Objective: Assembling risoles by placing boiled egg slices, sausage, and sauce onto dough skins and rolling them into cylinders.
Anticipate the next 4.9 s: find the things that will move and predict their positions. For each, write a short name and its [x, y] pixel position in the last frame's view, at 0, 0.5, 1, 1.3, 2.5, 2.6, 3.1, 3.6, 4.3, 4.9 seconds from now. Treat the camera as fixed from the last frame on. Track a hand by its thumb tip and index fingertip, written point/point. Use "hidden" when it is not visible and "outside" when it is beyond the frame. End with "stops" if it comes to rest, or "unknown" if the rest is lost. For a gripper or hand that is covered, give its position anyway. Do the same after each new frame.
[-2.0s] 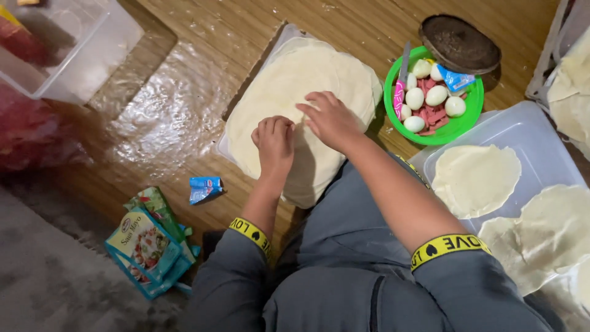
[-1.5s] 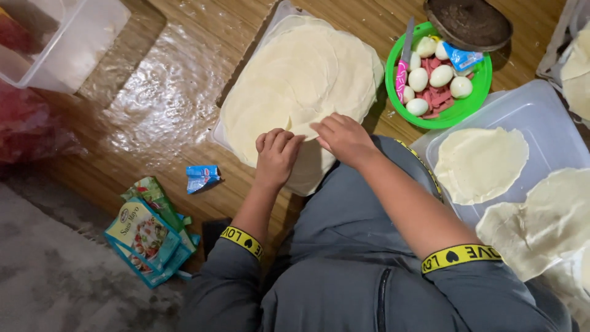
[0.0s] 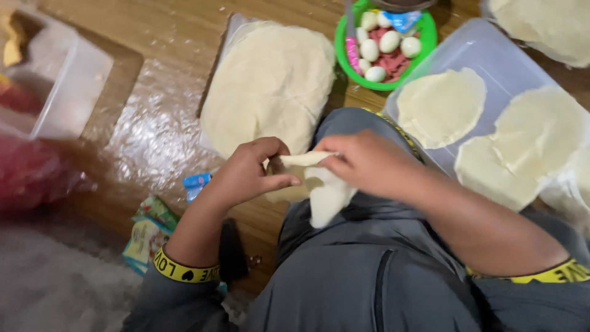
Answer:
round dough skin: [315, 183] [438, 161] [497, 68] [483, 68] stops
round dough skin: hidden hidden hidden hidden [286, 148] [286, 148] [274, 149] [274, 156] [415, 177] [514, 137]
left hand: [294, 182]/[285, 160] [465, 118]/[457, 125] [507, 68]/[495, 66] [437, 102]/[440, 88] [275, 131]/[261, 118] [271, 133]/[265, 120] [245, 140]/[250, 122] [276, 167]/[275, 165] [424, 177]/[410, 172] [549, 126]/[539, 128]
right hand: [326, 163]/[319, 159] [532, 145]/[523, 162] [531, 99]/[523, 100] [457, 134]/[480, 110] [294, 125]/[295, 120] [294, 134]/[294, 130] [301, 138]/[300, 131] [301, 157]/[301, 153] [471, 178]/[472, 187] [589, 158]/[584, 158]

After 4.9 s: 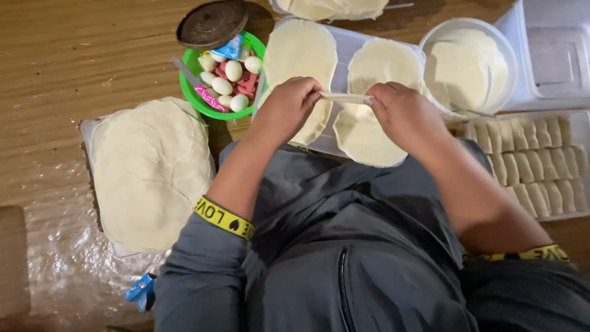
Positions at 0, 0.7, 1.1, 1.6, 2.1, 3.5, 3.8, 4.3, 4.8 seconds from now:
round dough skin: [345, 99] [349, 121] stops
round dough skin: hidden hidden hidden [150, 204] [149, 214] [311, 129] [357, 107] [374, 57] [353, 34]
translucent plastic lid: [341, 92] [341, 92] [341, 92] [341, 92] [341, 92] [341, 92] [341, 92] [341, 92] [353, 78]
left hand: [321, 94]/[320, 97] [214, 162]/[205, 146] [143, 192]/[113, 175] [128, 190]/[122, 191] [132, 221]/[128, 220] [271, 127]/[272, 124] [340, 69]/[333, 71] [347, 73]/[338, 74] [280, 51]/[262, 57]
right hand: [372, 100]/[374, 100] [309, 160]/[305, 145] [162, 167]/[150, 156] [128, 182]/[131, 176] [147, 194]/[153, 191] [324, 112]/[337, 125] [395, 72]/[397, 79] [378, 96]/[379, 95] [418, 85]/[444, 73]

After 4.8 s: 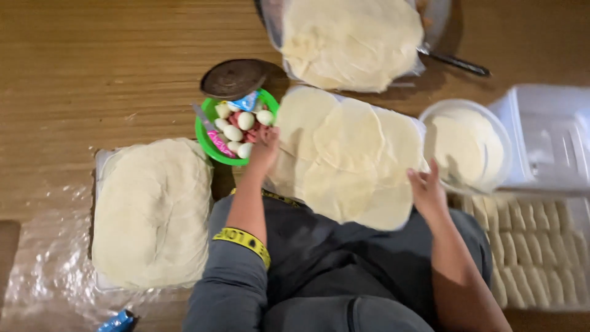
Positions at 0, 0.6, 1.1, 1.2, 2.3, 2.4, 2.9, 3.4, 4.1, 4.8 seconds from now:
translucent plastic lid: [348, 157] [336, 142] stops
pink-handled knife: [210, 131] [192, 119] [218, 121] [237, 98] [283, 105] [284, 105] [274, 100] [274, 102] [253, 125] [289, 106]
peeled boiled egg: hidden hidden hidden hidden [224, 83] [222, 81] [218, 79] [220, 79] [161, 93] [243, 78]
left hand: [282, 128]/[264, 127] [172, 114]/[183, 112] [141, 107]/[130, 108] [182, 107]/[182, 105] [216, 94]/[218, 74] [217, 92]/[217, 73] [220, 86]/[215, 71] [224, 90]/[214, 71] [162, 93]/[157, 90] [237, 88]/[238, 69]
right hand: [408, 173]/[433, 163] [260, 114]/[258, 104] [200, 123]/[199, 120] [202, 89]/[212, 91] [242, 85]/[235, 78] [241, 85]/[235, 76] [235, 92]/[228, 72] [233, 89]/[227, 68] [223, 109]/[226, 105] [253, 90]/[244, 65]

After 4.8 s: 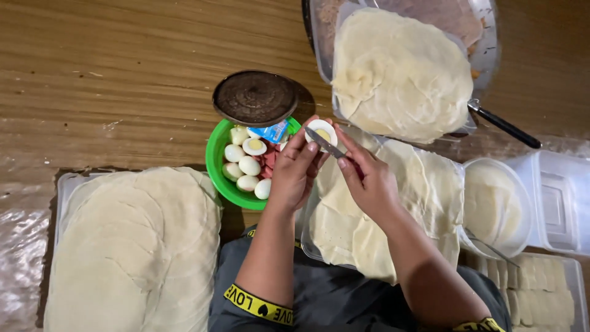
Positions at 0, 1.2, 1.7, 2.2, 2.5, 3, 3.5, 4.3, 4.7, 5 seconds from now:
pink-handled knife: [339, 155] [369, 187] [392, 177] [415, 199] [408, 213] [442, 231] [461, 239] [461, 235] [486, 257] [487, 275]
peeled boiled egg: [321, 135] [331, 145] [373, 156] [365, 170] [380, 180] [403, 195] [445, 220] [445, 219] [446, 218] [473, 247]
boiled egg slice: hidden [344, 167] [337, 170] [329, 173] [324, 175] stops
boiled egg slice: hidden hidden hidden [378, 174] [373, 193] hidden hidden [362, 189] stops
left hand: [314, 148]/[311, 120] [346, 146]/[336, 134] [370, 159]/[373, 140] [373, 176]/[373, 162] [391, 201]/[383, 194] [401, 200]/[403, 180] [448, 230]/[446, 206] [434, 220]/[425, 211] [446, 221]/[447, 205] [474, 252]/[476, 234]
right hand: [344, 159]/[339, 129] [375, 191]/[366, 176] [394, 185]/[392, 161] [414, 206]/[412, 187] [412, 219]/[405, 209] [444, 241]/[440, 217] [460, 249]/[461, 227] [465, 239]/[462, 229] [485, 267]/[486, 245] [487, 283]/[488, 261]

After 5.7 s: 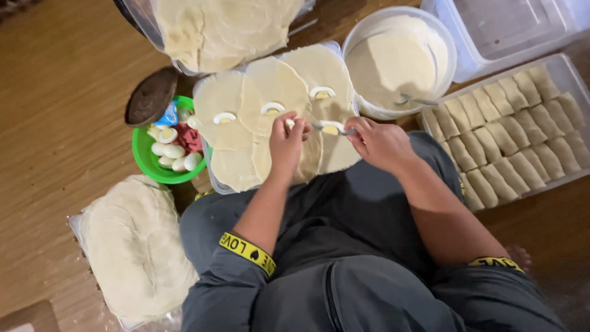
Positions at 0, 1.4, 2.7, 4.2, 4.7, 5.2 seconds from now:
pink-handled knife: [348, 133] [311, 149] [305, 159] [143, 143] [149, 149] [149, 149]
peeled boiled egg: [290, 124] [292, 140] hidden hidden hidden hidden
boiled egg slice: [331, 127] hidden [317, 128] stops
boiled egg slice: hidden hidden [277, 155] hidden hidden [263, 143]
pink sausage strip: hidden hidden hidden hidden [119, 122] [186, 90]
left hand: [302, 121]/[293, 114] [292, 144]/[290, 125] [229, 151]/[225, 148] [140, 147]/[122, 147] [118, 124]/[120, 119] [174, 118]/[169, 105]
right hand: [353, 139]/[352, 126] [313, 157]/[300, 136] [303, 167]/[300, 155] [174, 128]/[181, 119] [150, 121]/[149, 113] [217, 94]/[214, 85]

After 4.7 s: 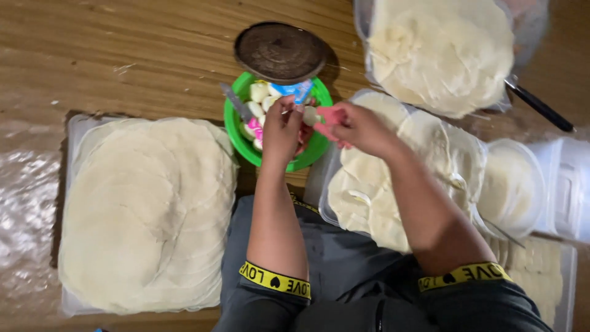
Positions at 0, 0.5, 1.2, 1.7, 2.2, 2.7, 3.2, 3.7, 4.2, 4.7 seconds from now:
pink sausage strip: hidden [359, 149] [379, 158] [366, 150] stops
pink sausage strip: [330, 122] [442, 157] [516, 203] [516, 203] [516, 203] [516, 203] [468, 184] [465, 186] [454, 186] [444, 182]
pink sausage strip: hidden hidden [485, 203] [474, 201] [402, 224] stops
pink sausage strip: hidden hidden hidden hidden [448, 191] [370, 202] [358, 207] stops
left hand: [303, 110]/[300, 100] [372, 153]/[380, 138] [415, 161]/[410, 153] [437, 212]/[440, 203] [394, 189]/[394, 187] [369, 195]/[374, 190] [373, 193]/[374, 188] [369, 182]/[373, 179] [372, 175]/[372, 172] [369, 169]/[374, 166]
right hand: [336, 131]/[331, 117] [437, 167]/[435, 154] [507, 222]/[510, 214] [496, 215]/[500, 210] [469, 206]/[468, 204] [394, 220]/[398, 214] [479, 188]/[478, 184] [486, 197]/[485, 189] [474, 199]/[478, 196] [488, 179]/[488, 177]

